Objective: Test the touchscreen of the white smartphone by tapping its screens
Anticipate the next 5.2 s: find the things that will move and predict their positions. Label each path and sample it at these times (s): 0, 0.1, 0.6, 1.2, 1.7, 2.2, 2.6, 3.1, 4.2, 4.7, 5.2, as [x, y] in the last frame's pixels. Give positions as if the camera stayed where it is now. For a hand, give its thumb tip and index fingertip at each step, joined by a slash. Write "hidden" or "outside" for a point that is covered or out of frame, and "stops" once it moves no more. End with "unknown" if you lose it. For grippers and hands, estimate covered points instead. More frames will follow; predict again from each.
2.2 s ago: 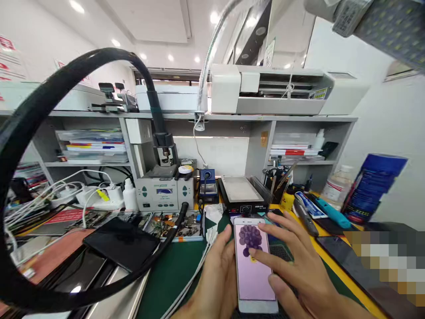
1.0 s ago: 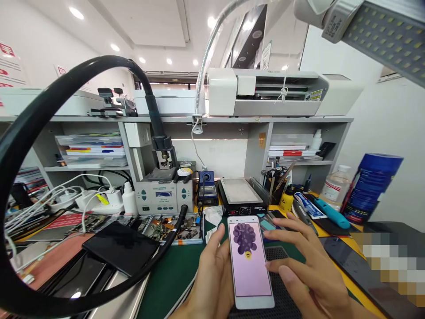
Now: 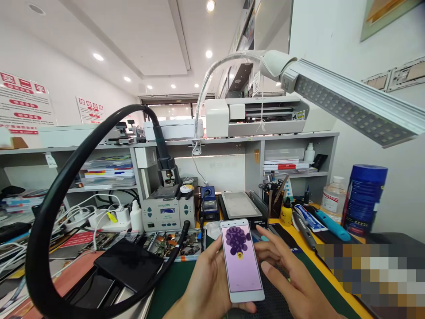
right hand: [268, 257]/[256, 226] [269, 256]/[259, 227] [268, 274]/[251, 253] [274, 273]/[254, 256] [273, 271]/[256, 258] [260, 287]/[239, 264] [263, 296]/[243, 276] [265, 293]/[243, 277] [271, 283]/[251, 274] [268, 285]/[248, 273] [265, 292]/[243, 277]

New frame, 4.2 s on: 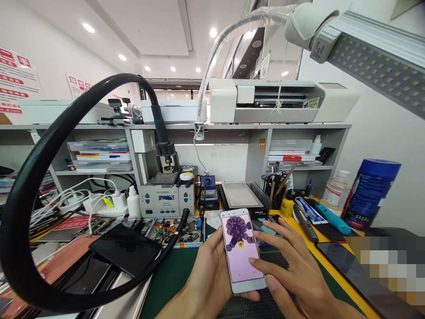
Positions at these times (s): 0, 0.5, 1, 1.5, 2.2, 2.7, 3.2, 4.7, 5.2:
left hand: [228, 223]/[252, 230] [227, 225]/[253, 230] [220, 222]/[252, 231] [220, 222]/[253, 231] [221, 222]/[254, 229] [222, 223]/[252, 227] [221, 222]/[252, 229] [218, 220]/[251, 229] [217, 220]/[251, 228]
right hand: [277, 275]/[257, 265] [273, 276]/[252, 263] [268, 282]/[247, 267] [265, 282]/[245, 267] [262, 282]/[242, 264] [259, 291]/[238, 268] [265, 280]/[246, 261] [274, 279]/[256, 270] [273, 277]/[253, 266]

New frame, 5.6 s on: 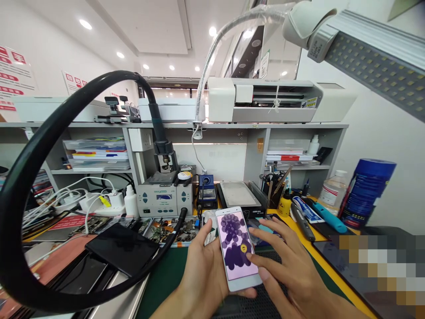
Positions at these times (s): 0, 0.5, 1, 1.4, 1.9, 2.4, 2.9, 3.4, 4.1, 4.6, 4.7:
white smartphone: [238, 248] [238, 247] [237, 248] [235, 245] [228, 239] [233, 241] [233, 242] [231, 241] [230, 246] stops
left hand: [215, 219]/[248, 229] [214, 218]/[247, 226] [215, 218]/[248, 228] [213, 217]/[247, 227] [208, 213]/[239, 222] [213, 216]/[242, 222] [213, 217]/[241, 224] [217, 218]/[243, 228] [219, 219]/[247, 240] [223, 222]/[249, 237] [221, 221]/[248, 237]
right hand: [269, 271]/[252, 261] [269, 263]/[252, 251] [273, 252]/[257, 242] [277, 256]/[260, 248] [261, 281]/[242, 272] [262, 284]/[241, 274] [262, 281]/[242, 271] [265, 278]/[245, 269] [264, 292]/[243, 284] [261, 271]/[244, 256] [264, 270]/[245, 255]

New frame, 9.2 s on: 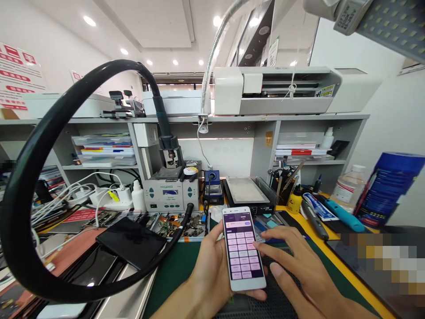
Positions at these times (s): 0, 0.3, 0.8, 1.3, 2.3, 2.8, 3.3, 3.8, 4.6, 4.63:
white smartphone: [243, 248] [243, 248] [243, 249] [239, 246] [240, 260] [240, 261] [238, 258] stops
left hand: [230, 220]/[261, 236] [230, 219]/[261, 234] [230, 219]/[262, 236] [225, 216]/[258, 234] [223, 220]/[249, 229] [223, 221]/[248, 225] [220, 219]/[242, 229] [219, 219]/[243, 231] [220, 220]/[245, 224] [220, 220]/[245, 225]
right hand: [280, 267]/[259, 249] [278, 270]/[257, 249] [276, 269]/[256, 253] [274, 268]/[256, 256] [249, 252]/[231, 237] [245, 255]/[227, 238] [253, 238]/[239, 231] [255, 241]/[241, 230] [245, 264]/[227, 250] [247, 261]/[229, 247]

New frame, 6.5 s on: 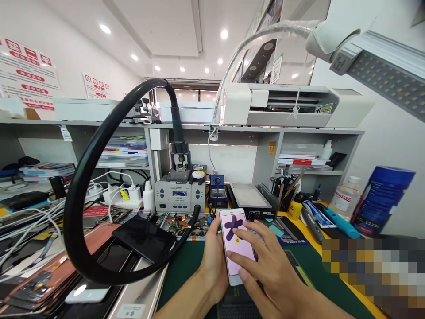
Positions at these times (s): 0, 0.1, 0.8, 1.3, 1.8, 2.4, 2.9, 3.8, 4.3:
right hand: [250, 270]/[230, 257] [251, 268]/[231, 257] [252, 273]/[231, 262] [251, 262]/[233, 250] [258, 270]/[242, 265] [257, 251]/[241, 242] [261, 253]/[248, 249] [261, 256]/[246, 251] [267, 240]/[253, 239]

